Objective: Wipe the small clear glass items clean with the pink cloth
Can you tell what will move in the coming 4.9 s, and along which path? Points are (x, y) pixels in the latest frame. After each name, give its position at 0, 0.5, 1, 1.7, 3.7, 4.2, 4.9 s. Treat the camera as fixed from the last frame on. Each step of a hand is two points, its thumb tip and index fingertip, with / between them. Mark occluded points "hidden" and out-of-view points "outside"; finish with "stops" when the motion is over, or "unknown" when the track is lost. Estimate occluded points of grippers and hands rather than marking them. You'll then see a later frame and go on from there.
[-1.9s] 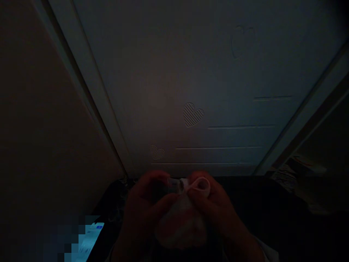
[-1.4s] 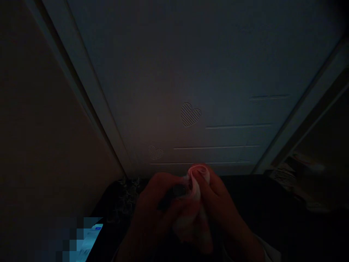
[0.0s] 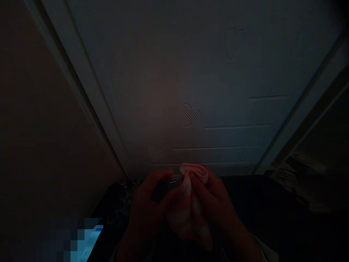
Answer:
small clear stemmed glass: (177, 180) (178, 185) (179, 185) (181, 184) (180, 192) (175, 195) (168, 199)
pink and white striped cloth: (190, 202) (191, 206) (189, 208) (189, 205) (197, 182) (196, 192) (196, 197)
left hand: (178, 186)/(175, 177) (178, 191)/(182, 182) (179, 191)/(184, 180) (181, 194)/(184, 176) (191, 198)/(186, 182) unknown
right hand: (187, 173)/(181, 173) (188, 169)/(183, 174) (187, 169)/(180, 176) (185, 169)/(175, 175) (191, 169)/(183, 169) (190, 182)/(182, 178) (189, 194)/(185, 188)

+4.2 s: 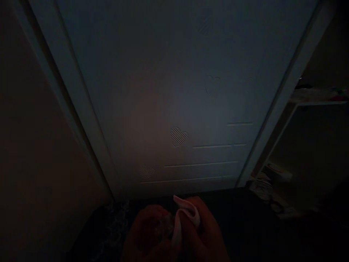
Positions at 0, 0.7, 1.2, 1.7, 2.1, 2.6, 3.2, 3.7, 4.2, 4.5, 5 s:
small clear stemmed glass: (166, 226) (160, 231) (164, 221) (166, 226) (170, 224) (174, 220) (173, 224) (171, 220) (173, 222) (172, 222) (162, 216)
pink and white striped cloth: (183, 221) (184, 224) (181, 213) (182, 216) (181, 213) (182, 223) (179, 221) (182, 207) (179, 206) (178, 205) (180, 211)
right hand: (178, 211)/(172, 206) (178, 223)/(174, 216) (175, 215)/(174, 200) (177, 222)/(176, 205) (180, 216)/(183, 202) (178, 209)/(173, 206) (178, 206)/(174, 218) (179, 207)/(174, 206) (177, 212)/(171, 200) (179, 211)/(171, 205) (174, 213)/(171, 209)

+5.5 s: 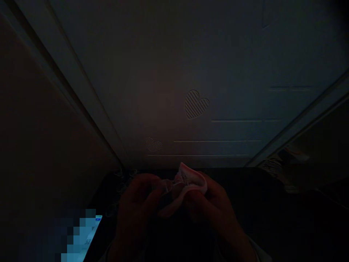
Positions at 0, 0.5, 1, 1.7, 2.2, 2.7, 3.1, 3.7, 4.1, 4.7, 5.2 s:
small clear stemmed glass: (168, 186) (167, 189) (167, 191) (165, 193) (163, 184) (161, 183) (171, 183) (170, 189) (171, 187) (172, 187) (178, 188)
pink and white striped cloth: (187, 185) (186, 188) (187, 191) (185, 202) (180, 204) (178, 200) (188, 187) (187, 186) (187, 186) (191, 188) (193, 189)
left hand: (160, 186)/(158, 182) (155, 181)/(160, 183) (159, 183)/(162, 189) (160, 181)/(162, 189) (161, 178)/(157, 170) (161, 180)/(159, 172) (173, 192)/(166, 178) (172, 192)/(178, 181) (172, 191)/(173, 179) (171, 190)/(171, 179) (179, 198)/(177, 188)
right hand: (184, 190)/(178, 171) (182, 192)/(175, 177) (185, 190)/(178, 177) (182, 199)/(175, 193) (179, 200)/(178, 203) (176, 199)/(173, 199) (186, 184)/(180, 178) (188, 179)/(177, 171) (188, 181)/(175, 168) (185, 185)/(180, 177) (190, 173)/(185, 179)

